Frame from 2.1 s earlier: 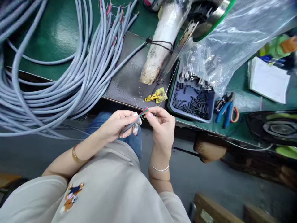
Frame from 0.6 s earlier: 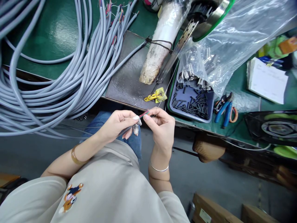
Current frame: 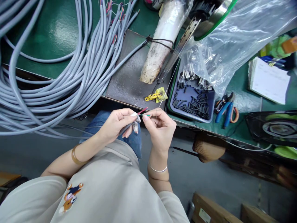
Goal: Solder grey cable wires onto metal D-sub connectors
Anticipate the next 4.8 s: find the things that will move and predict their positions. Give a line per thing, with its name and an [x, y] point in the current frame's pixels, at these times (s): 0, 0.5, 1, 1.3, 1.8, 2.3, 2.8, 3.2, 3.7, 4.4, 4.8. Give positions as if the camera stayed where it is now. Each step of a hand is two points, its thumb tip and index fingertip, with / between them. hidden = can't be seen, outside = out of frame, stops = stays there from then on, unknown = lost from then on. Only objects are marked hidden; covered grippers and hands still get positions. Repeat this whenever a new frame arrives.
grey cable with coloured wire ends: [129, 126] [128, 125] [128, 124] [128, 124] [129, 126] [130, 127] [130, 127] [135, 122] [134, 122] [135, 123] [135, 124]
left hand: [142, 114]/[137, 122] [142, 113]/[135, 122] [141, 114]/[135, 123] [141, 113]/[135, 122] [141, 117]/[136, 125] [139, 118]/[134, 127] [140, 119]/[135, 127] [143, 124]/[139, 122] [141, 120]/[138, 126] [141, 123]/[137, 128] [140, 125]/[137, 129]
right hand: [142, 115]/[142, 118] [144, 113]/[142, 118] [144, 112]/[141, 113] [144, 112]/[143, 114] [143, 115]/[145, 117] [143, 115]/[143, 115] [143, 116]/[143, 117] [145, 117]/[144, 119] [144, 117]/[143, 119] [144, 118]/[143, 120] [144, 120]/[143, 122]

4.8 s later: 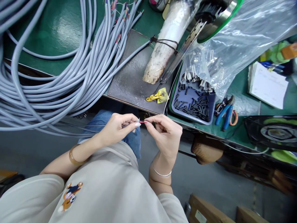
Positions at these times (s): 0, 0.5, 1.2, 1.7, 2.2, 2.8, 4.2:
grey cable with coloured wire ends: [136, 124] [132, 125] [137, 121] [139, 121] [137, 117] [138, 120] [127, 129]
thin silver solder wire: [169, 94] [168, 93] [168, 93] [168, 93] [168, 93] [167, 94] [173, 112]
left hand: [141, 124]/[138, 128] [141, 123]/[143, 116] [143, 121]/[140, 123] [148, 122]/[141, 122] [145, 118]/[138, 117] [148, 123]/[138, 121] [132, 132]/[127, 133]
right hand: [146, 120]/[144, 122] [145, 120]/[146, 123] [144, 117]/[144, 124] [163, 112]/[158, 126] [140, 123]/[142, 132] [145, 121]/[141, 120] [200, 132]/[185, 130]

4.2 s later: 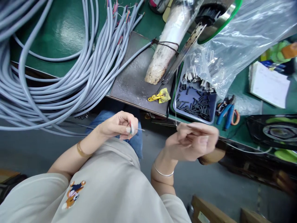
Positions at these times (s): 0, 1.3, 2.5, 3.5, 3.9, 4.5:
grey cable with coloured wire ends: [130, 128] [147, 160] [132, 113] [143, 109] [143, 108] [146, 108]
metal D-sub connector: hidden hidden [197, 87] [152, 119] [153, 115] [163, 108]
thin silver solder wire: [176, 111] hidden hidden [183, 103] [177, 98] [176, 88]
left hand: [136, 132]/[130, 132] [160, 169]/[163, 177] [138, 115]/[131, 113] [150, 110]/[144, 110] [150, 108]/[143, 110] [151, 110]/[146, 111]
right hand: [203, 131]/[187, 129] [198, 112]/[200, 113] [197, 92]/[196, 92] [158, 123]/[158, 125] [155, 121]/[147, 121] [169, 114]/[170, 116]

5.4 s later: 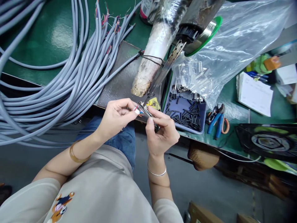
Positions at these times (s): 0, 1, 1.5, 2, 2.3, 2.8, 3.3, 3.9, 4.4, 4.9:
metal D-sub connector: [146, 111] [145, 111] [144, 109] [144, 108] [144, 110] [143, 113] [142, 110] [143, 108] stops
left hand: [141, 112]/[136, 116] [141, 115]/[135, 117] [142, 112]/[135, 114] [142, 112]/[136, 114] [141, 114]/[136, 116] [143, 120]/[134, 116] [140, 115]/[131, 113] [139, 111]/[132, 111] stops
right hand: [148, 119]/[147, 121] [147, 117]/[150, 120] [145, 116]/[146, 118] [145, 115]/[147, 117] [143, 118]/[144, 120] [147, 117]/[149, 119] [145, 117]/[146, 119] [145, 116]/[147, 119] [144, 115]/[145, 118] [143, 114]/[145, 118]

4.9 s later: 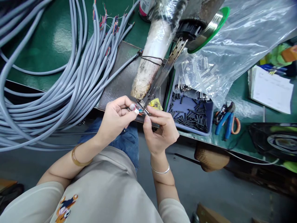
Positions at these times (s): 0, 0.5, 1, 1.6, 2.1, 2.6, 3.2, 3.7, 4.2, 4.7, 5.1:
right hand: [145, 116]/[147, 120] [143, 117]/[145, 121] [142, 115]/[143, 117] [154, 124]/[157, 122] [147, 120]/[148, 123] [146, 118]/[147, 121] [145, 116]/[146, 119] [145, 118]/[146, 122] [145, 115]/[146, 119] [145, 116]/[146, 120] [144, 118]/[143, 124]

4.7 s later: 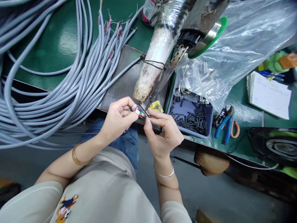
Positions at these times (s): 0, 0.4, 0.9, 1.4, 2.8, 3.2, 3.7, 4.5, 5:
grey cable with coloured wire ends: [136, 111] [136, 112] [137, 115] [138, 117] [139, 114] [139, 113] [139, 113] [125, 135] [123, 140]
metal D-sub connector: [144, 110] [143, 111] [144, 112] [145, 116] [146, 113] [145, 111] [147, 112] [147, 127] [141, 131]
thin silver solder wire: hidden hidden hidden hidden [161, 98] [160, 97] [162, 97] [165, 103] [169, 111]
left hand: [142, 114]/[135, 113] [140, 116]/[135, 114] [142, 119]/[135, 117] [143, 120]/[136, 119] [144, 115]/[138, 117] [143, 116]/[137, 117] [143, 116]/[138, 116] [139, 126]/[136, 123] [138, 131]/[134, 128]
right hand: [146, 118]/[147, 122] [145, 120]/[144, 125] [150, 123]/[149, 123] [147, 125]/[149, 127] [147, 122]/[149, 126] [147, 120]/[147, 123] [147, 120]/[147, 125] [154, 126]/[153, 126] [141, 132]/[139, 131]

